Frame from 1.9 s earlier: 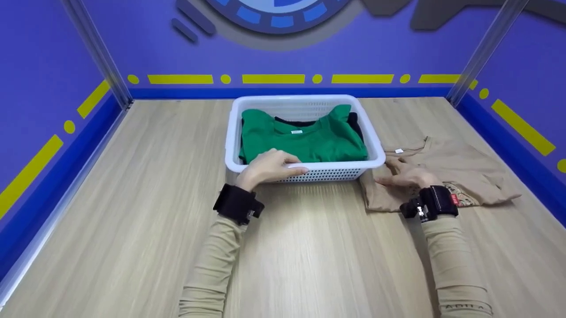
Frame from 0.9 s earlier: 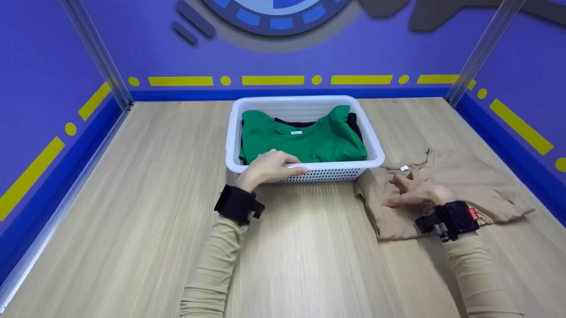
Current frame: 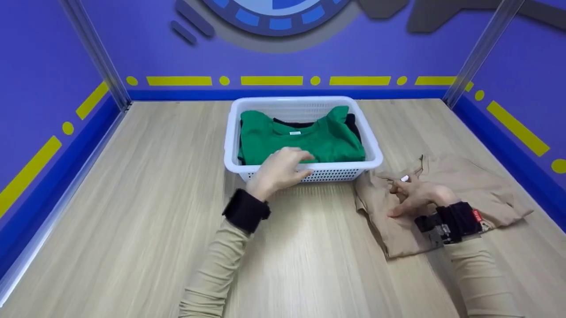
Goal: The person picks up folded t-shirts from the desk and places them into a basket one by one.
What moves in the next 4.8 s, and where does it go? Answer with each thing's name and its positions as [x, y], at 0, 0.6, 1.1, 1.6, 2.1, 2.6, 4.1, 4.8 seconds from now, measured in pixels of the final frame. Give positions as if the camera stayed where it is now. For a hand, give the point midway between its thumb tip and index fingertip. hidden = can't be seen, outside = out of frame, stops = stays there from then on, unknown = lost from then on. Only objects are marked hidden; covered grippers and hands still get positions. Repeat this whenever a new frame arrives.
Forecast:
folded tan t-shirt with embroidered design: [433, 203] [429, 205] [427, 206] [416, 210] [398, 215] [395, 218] [355, 222] [329, 225]
left hand: [319, 168] [394, 220] [385, 230] [368, 232] [350, 237] [366, 232] [323, 239] [294, 243]
right hand: [388, 200] [441, 190] [439, 195] [431, 196] [419, 202] [433, 200] [394, 209] [375, 222]

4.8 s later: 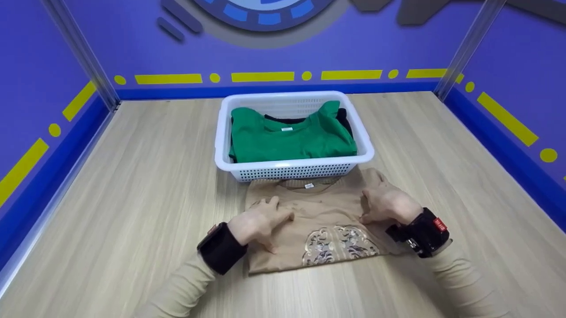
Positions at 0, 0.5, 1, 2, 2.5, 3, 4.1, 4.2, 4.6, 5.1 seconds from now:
folded tan t-shirt with embroidered design: [322, 220] [309, 224] [303, 226] [303, 225] [304, 228] [305, 228] [306, 203] [306, 199] [307, 183] [308, 173]
left hand: [288, 240] [270, 243] [261, 243] [251, 218] [253, 220] [250, 217] [247, 195] [247, 192] [242, 177] [239, 167]
right hand: [368, 216] [353, 216] [344, 214] [362, 204] [357, 202] [360, 208] [377, 178] [378, 175] [384, 160] [388, 151]

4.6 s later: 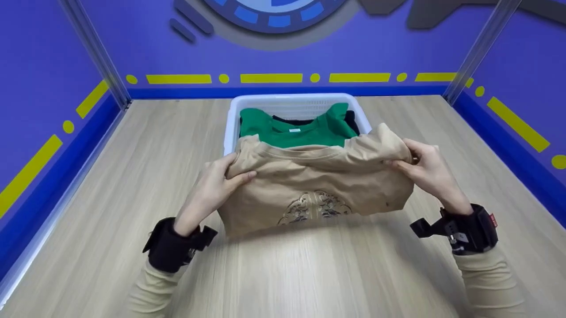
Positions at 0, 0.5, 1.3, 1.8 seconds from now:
folded tan t-shirt with embroidered design: [315, 184] [317, 173] stops
left hand: [252, 176] [248, 166] [246, 161] [248, 160]
right hand: [393, 163] [397, 153] stops

